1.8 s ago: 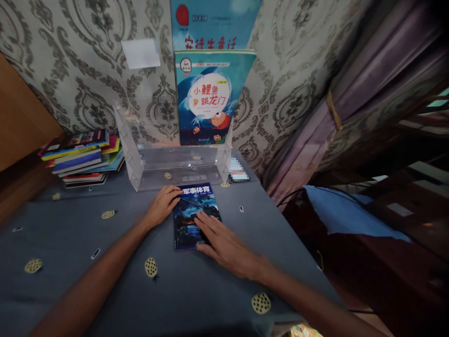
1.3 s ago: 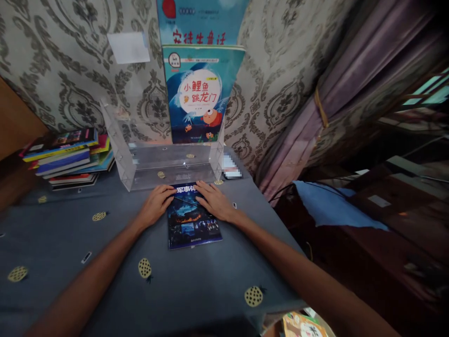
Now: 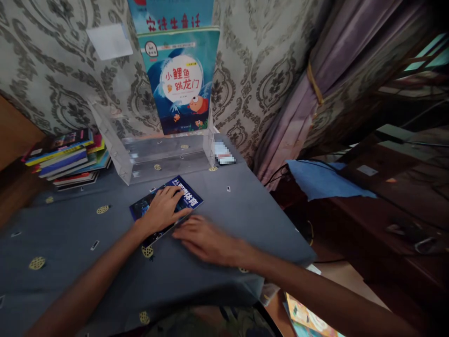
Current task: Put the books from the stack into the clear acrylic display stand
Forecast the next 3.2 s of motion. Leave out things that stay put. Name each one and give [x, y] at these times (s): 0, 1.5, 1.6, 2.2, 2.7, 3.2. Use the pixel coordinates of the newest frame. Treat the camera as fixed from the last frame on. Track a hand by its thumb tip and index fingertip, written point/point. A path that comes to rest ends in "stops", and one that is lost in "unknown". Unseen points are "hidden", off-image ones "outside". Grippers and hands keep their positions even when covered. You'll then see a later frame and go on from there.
dark blue book with white title: [165, 207] [166, 205] [167, 206] [184, 201] [185, 198] [186, 196]
left hand: [189, 208]/[186, 193] [180, 206]/[180, 199] [168, 203]/[168, 195] [173, 210]/[172, 203] [197, 227]/[196, 209] [197, 220]/[199, 213]
right hand: [183, 242]/[171, 238] [201, 203]/[192, 198] [201, 203]/[192, 198] [199, 183]/[192, 178] [198, 182]/[191, 176] [205, 191]/[197, 188]

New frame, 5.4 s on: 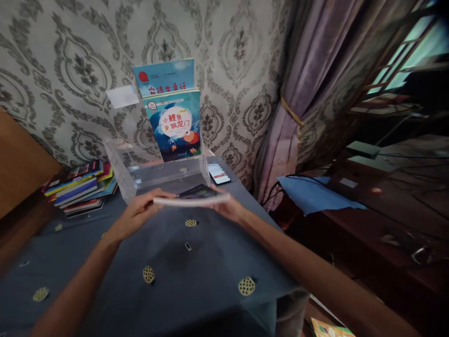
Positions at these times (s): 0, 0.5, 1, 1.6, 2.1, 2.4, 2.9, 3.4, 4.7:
dark blue book with white title: [193, 196] [191, 228] [191, 228] [189, 227] [189, 228] [189, 228] [191, 223] [192, 226] [188, 227]
left hand: [165, 204]/[173, 199] [166, 242]/[180, 238] [169, 241]/[180, 238] [181, 222]/[187, 217] [192, 202]/[202, 198] [192, 203]/[202, 198] [206, 240]/[213, 234] [211, 253]/[214, 245] [171, 226]/[175, 218]
right hand: [208, 186]/[199, 195] [201, 202]/[196, 201] [174, 216]/[167, 211] [200, 199]/[193, 197] [203, 198]/[195, 193] [203, 199]/[195, 194] [203, 199]/[194, 196] [207, 206]/[199, 204] [205, 237]/[198, 231]

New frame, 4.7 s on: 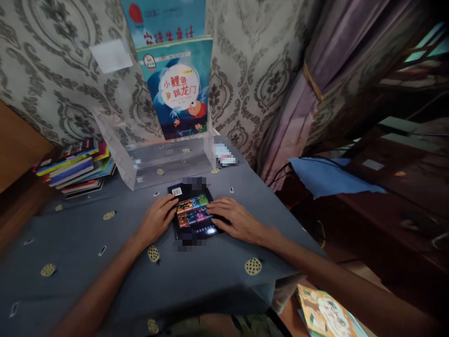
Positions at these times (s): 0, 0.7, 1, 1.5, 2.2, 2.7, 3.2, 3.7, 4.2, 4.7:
dark blue book with white title: [193, 209] [195, 209] [194, 209] [195, 215] [202, 252] [193, 209] [186, 186] [183, 178] [176, 166] [176, 148]
left hand: [174, 208]/[179, 200] [174, 209]/[178, 201] [174, 209]/[178, 201] [175, 214]/[180, 205] [173, 245]/[185, 234] [170, 216]/[179, 205] [157, 168]/[176, 174] [159, 162]/[170, 154] [170, 160]/[170, 154] [173, 146]/[165, 137]
right hand: [211, 219]/[203, 213] [196, 190]/[191, 183] [198, 191]/[190, 185] [209, 221]/[197, 208] [230, 282]/[207, 258] [216, 205]/[207, 209] [205, 156]/[196, 175] [196, 158]/[190, 164] [190, 149]/[190, 150] [197, 130]/[190, 123]

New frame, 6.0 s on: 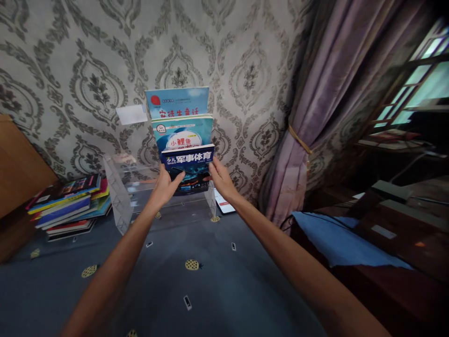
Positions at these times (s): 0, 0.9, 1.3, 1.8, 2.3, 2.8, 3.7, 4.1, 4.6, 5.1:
dark blue book with white title: [189, 170] [189, 174] [189, 175] [189, 174] [189, 175] [190, 177] [192, 181] stops
black book with pink trim: [67, 190] [67, 190] [67, 190] [67, 190] [67, 190] [67, 190] [67, 190] [67, 190] [66, 191] [57, 199]
left hand: [184, 172]/[174, 162] [176, 178]/[174, 177] [173, 176]/[170, 178] [172, 175]/[169, 178] [171, 179]/[169, 181] [171, 182]/[169, 182] [153, 208]/[155, 204] [81, 202]/[75, 196] [92, 192]/[85, 189] [70, 211]/[76, 206]
right hand: [208, 163]/[202, 152] [209, 168]/[208, 165] [211, 169]/[210, 165] [211, 168]/[209, 164] [212, 171]/[210, 167] [213, 175]/[212, 170] [200, 219]/[197, 213] [185, 250]/[181, 247] [185, 250]/[184, 249] [186, 253]/[182, 253]

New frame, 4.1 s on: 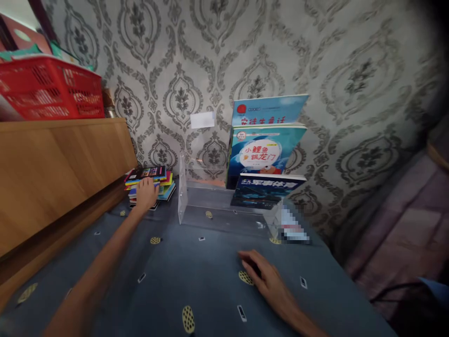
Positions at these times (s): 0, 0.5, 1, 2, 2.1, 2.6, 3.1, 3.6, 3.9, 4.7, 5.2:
black book with pink trim: [146, 173] [147, 175] [142, 179] [135, 245] [138, 248] [186, 275] [255, 303] [256, 300] [256, 303] [255, 298] [255, 295]
left hand: [157, 186]/[154, 180] [162, 180]/[157, 177] [149, 190]/[152, 188] [135, 262]/[147, 252] [137, 269]/[150, 257] [174, 308]/[191, 288] [217, 323]/[243, 323] [224, 282]/[236, 279] [225, 263]/[232, 257] stops
right hand: [244, 261]/[236, 255] [243, 261]/[237, 259] [243, 265]/[236, 262] [243, 268]/[234, 267] [244, 268]/[234, 267] [244, 266]/[236, 264] [258, 260]/[249, 256] [236, 275]/[225, 263] [237, 273]/[231, 254] [264, 269]/[252, 252] [271, 265]/[258, 258]

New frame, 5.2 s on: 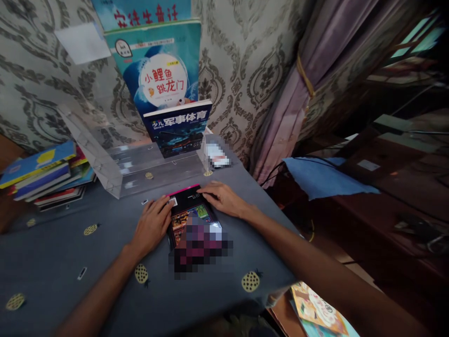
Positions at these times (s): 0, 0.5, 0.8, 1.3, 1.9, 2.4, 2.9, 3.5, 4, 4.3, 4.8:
left hand: [169, 212]/[176, 203] [180, 221]/[187, 214] [193, 221]/[201, 212] [200, 211]/[207, 203] [211, 229]/[222, 222] [202, 239]/[212, 228] [171, 249]/[184, 237] [170, 250]/[183, 237] [199, 269]/[208, 251] [188, 276]/[204, 261] [182, 280]/[185, 240]
right hand: [203, 195]/[194, 193] [204, 194]/[196, 193] [205, 193]/[197, 192] [206, 190]/[197, 188] [206, 193]/[197, 193] [204, 193]/[197, 193] [199, 202]/[192, 200] [207, 256]/[194, 229] [230, 252]/[214, 237] [232, 254]/[215, 242] [215, 248]/[203, 226]

